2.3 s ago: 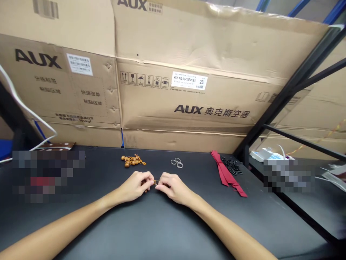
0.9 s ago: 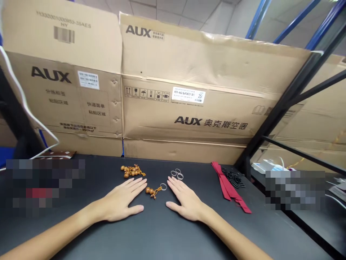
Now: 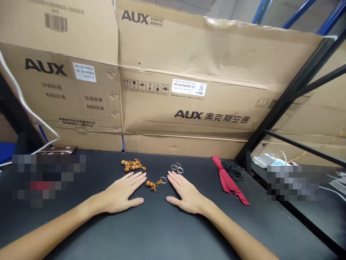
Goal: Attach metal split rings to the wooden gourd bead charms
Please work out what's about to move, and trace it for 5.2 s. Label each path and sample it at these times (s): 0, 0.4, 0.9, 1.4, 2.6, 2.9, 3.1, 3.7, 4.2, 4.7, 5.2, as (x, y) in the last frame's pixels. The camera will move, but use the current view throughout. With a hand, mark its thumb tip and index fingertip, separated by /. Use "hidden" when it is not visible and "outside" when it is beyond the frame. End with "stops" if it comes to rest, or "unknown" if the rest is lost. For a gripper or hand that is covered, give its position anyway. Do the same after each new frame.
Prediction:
wooden gourd charm with split ring: (154, 184) (154, 184) (154, 184) (151, 184) (157, 162) stops
wooden gourd charm: (130, 168) (130, 168) (130, 168) (130, 168) (130, 168) (130, 168) (131, 166) (147, 177) hidden hidden hidden
metal split ring: (180, 170) (180, 170) (180, 170) (180, 170) (180, 170) (180, 170) (180, 169) (166, 179) (167, 179) (168, 178) (170, 178)
left hand: (141, 201)/(148, 178) (142, 201)/(148, 178) (142, 200)/(148, 177) (142, 200)/(147, 178) (141, 197)/(147, 177) (147, 183)/(148, 171) (146, 186)/(148, 174) (146, 189)/(153, 183) stops

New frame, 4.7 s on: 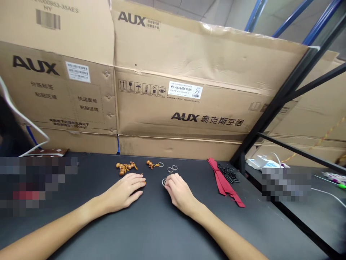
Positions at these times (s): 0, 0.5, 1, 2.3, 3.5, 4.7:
wooden gourd charm: hidden hidden hidden (141, 199) (141, 204) (150, 209)
metal split ring: (165, 182) (166, 181) (159, 190) (157, 193) stops
left hand: (141, 192)/(148, 185) (141, 191)/(147, 185) (140, 187)/(144, 187) (145, 189)/(149, 187) (147, 198)/(142, 204) (152, 197)/(151, 204)
right hand: (168, 186)/(165, 189) (170, 184)/(168, 188) (163, 191)/(162, 197) (161, 193)/(161, 198) (160, 195)/(160, 200) (160, 192)/(160, 197)

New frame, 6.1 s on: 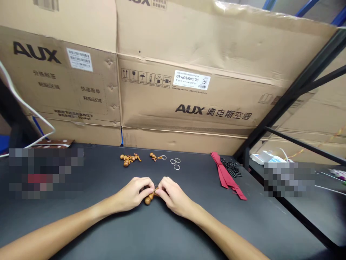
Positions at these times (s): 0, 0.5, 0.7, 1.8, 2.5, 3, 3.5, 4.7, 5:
wooden gourd charm: (149, 199) (149, 197) (148, 198) (149, 198) (150, 199) (149, 200) (152, 200) (153, 194) (155, 184)
metal split ring: (156, 188) (155, 191) (155, 193) (155, 193) (156, 192) (155, 194) (158, 187) (159, 185) (162, 178)
left hand: (154, 188)/(152, 195) (153, 186)/(150, 193) (153, 187)/(151, 194) (154, 187)/(151, 194) (154, 189)/(151, 195) (154, 189)/(150, 195) (154, 189)/(152, 196) (153, 185)/(153, 189) (154, 195)/(154, 179)
right hand: (158, 189)/(161, 195) (156, 198)/(159, 199) (158, 195)/(159, 199) (159, 196)/(160, 200) (156, 195)/(160, 200) (158, 197)/(161, 203) (154, 193)/(159, 198) (159, 190)/(159, 196) (161, 181)/(161, 185)

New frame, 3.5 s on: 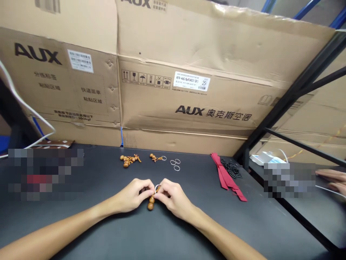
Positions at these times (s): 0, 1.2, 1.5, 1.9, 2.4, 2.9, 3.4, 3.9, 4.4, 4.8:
wooden gourd charm: (152, 201) (153, 195) (155, 185) (155, 165) stops
metal split ring: (158, 188) (159, 186) (162, 179) (162, 165) stops
wooden gourd charm: (128, 163) (128, 163) (128, 163) (128, 163) (128, 163) (128, 163) (128, 163) (132, 165) (145, 176) (141, 179)
left hand: (154, 191)/(152, 198) (153, 186)/(152, 190) (154, 197)/(153, 181) (148, 189)/(147, 176) unknown
right hand: (154, 195)/(159, 199) (159, 192)/(159, 197) (160, 182)/(161, 186) (161, 169)/(161, 166) (162, 202)/(158, 180) (161, 199)/(157, 179) (161, 199)/(158, 178) unknown

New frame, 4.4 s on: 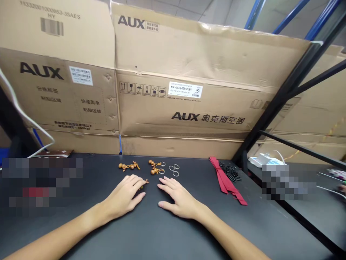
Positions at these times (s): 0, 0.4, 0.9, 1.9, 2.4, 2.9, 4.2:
wooden gourd charm: (144, 183) (140, 187) (143, 189) (146, 188) (145, 198) (144, 199) (145, 202)
metal split ring: (176, 173) (176, 172) (161, 191) (161, 190) (155, 196) (153, 195) (153, 192)
left hand: (144, 192)/(147, 186) (141, 187)/(141, 188) (141, 188)/(142, 190) (146, 187)/(145, 193) (152, 189)/(151, 196) (152, 189)/(150, 197) (153, 194)/(150, 202)
right hand: (161, 205)/(158, 186) (172, 182)/(171, 174) (166, 194)/(163, 194) (166, 187)/(166, 191) (159, 192)/(160, 197) (157, 191)/(157, 196) (156, 186)/(158, 192)

